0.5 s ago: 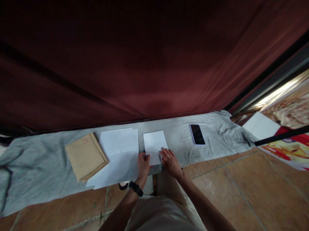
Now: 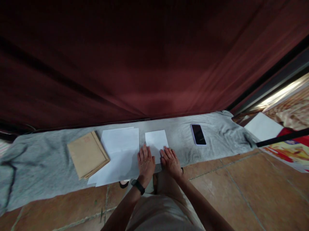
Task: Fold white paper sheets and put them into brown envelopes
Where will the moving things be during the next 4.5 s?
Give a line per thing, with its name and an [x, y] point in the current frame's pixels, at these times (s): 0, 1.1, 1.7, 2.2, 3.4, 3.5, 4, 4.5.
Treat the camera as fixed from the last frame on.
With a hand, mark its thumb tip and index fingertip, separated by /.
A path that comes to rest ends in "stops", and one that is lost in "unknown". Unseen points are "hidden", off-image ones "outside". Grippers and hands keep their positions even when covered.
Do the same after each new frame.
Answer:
left hand: [152, 157]/[149, 147] [159, 154]/[156, 145] [159, 164]/[160, 154] [157, 163]/[162, 155] [156, 140]/[155, 134] [154, 140]/[153, 133] [150, 163]/[153, 154] [148, 162]/[153, 159]
right hand: [163, 159]/[161, 151] [160, 147]/[158, 141] [170, 149]/[166, 143] [173, 162]/[167, 154] [169, 162]/[164, 155] [169, 162]/[164, 155] [170, 161]/[164, 155] [171, 160]/[166, 157]

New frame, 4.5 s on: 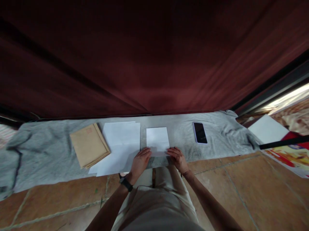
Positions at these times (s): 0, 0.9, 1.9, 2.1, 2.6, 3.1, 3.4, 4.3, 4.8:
folded white paper sheet: [157, 141] [158, 138] [157, 137] [157, 136] [157, 136] [157, 135] stops
left hand: [148, 157]/[153, 154] [149, 146]/[148, 150] [152, 148]/[153, 146] [151, 142]/[150, 143] [150, 139]/[147, 136] [150, 136]/[148, 133] [150, 134]/[149, 132] [150, 133]/[149, 131] [154, 137]/[155, 131]
right hand: [171, 156]/[165, 153] [169, 146]/[168, 148] [167, 144]/[168, 147] [167, 141]/[166, 143] [167, 138]/[167, 140] [166, 134]/[168, 137] [166, 132]/[168, 135] [162, 134]/[163, 130] [158, 139]/[159, 131]

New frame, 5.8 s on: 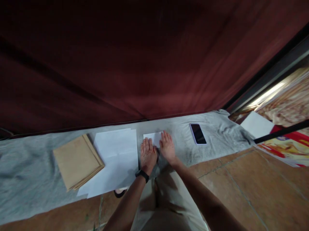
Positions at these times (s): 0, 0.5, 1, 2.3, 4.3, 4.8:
folded white paper sheet: [154, 141] [153, 140] [154, 141] [156, 141] [163, 142] [161, 150]
left hand: [153, 149]/[150, 140] [152, 149]/[149, 140] [163, 139]/[158, 133] [153, 145]/[149, 137] [157, 151]/[151, 144] [151, 156]/[148, 144]
right hand: [161, 142]/[161, 134] [158, 142]/[157, 135] [163, 143]/[160, 135] [163, 151]/[163, 142] [165, 149]/[162, 149] [169, 158]/[164, 154]

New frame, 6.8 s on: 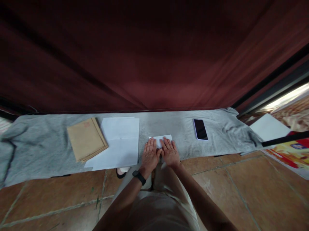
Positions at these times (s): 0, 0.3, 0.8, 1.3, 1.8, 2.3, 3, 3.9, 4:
left hand: [159, 150]/[155, 140] [157, 150]/[153, 141] [155, 150]/[153, 141] [153, 154]/[151, 144] [160, 162]/[158, 150] [159, 164]/[155, 151] [162, 158]/[159, 148] [160, 151]/[155, 141] [160, 151]/[155, 141]
right hand: [161, 150]/[161, 141] [166, 149]/[167, 139] [158, 149]/[157, 141] [163, 149]/[163, 140] [166, 149]/[166, 140] [171, 149]/[172, 140] [171, 149]/[173, 140] [172, 142]/[172, 139] [172, 142]/[171, 140]

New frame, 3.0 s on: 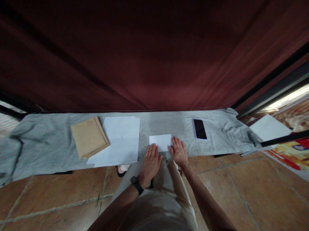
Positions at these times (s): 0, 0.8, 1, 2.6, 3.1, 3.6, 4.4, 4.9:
folded white paper sheet: [160, 143] [161, 143] [161, 143] [158, 139] [155, 138] [161, 134] [164, 140] [163, 139]
left hand: [162, 156]/[159, 146] [160, 149]/[156, 140] [160, 149]/[155, 140] [154, 138]/[153, 140] [146, 136]/[147, 141] [161, 141]/[161, 139] [154, 141]/[151, 133] [153, 138]/[149, 130]
right hand: [171, 148]/[172, 139] [172, 141]/[171, 139] [172, 141]/[171, 140] [166, 144]/[167, 144] unknown

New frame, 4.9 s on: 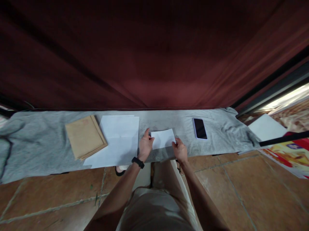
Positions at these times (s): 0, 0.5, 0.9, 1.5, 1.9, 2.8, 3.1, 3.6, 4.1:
left hand: [153, 138]/[148, 129] [154, 138]/[150, 129] [155, 140]/[156, 133] [164, 154]/[161, 141] [164, 155]/[161, 141] [163, 149]/[161, 138] [164, 145]/[163, 136] stops
right hand: [173, 143]/[173, 140] [175, 142]/[175, 137] [162, 144]/[162, 136] [166, 144]/[166, 136] [161, 142]/[159, 135] [166, 143]/[167, 134] [166, 143]/[167, 134] [168, 143]/[170, 134] [168, 141]/[166, 134]

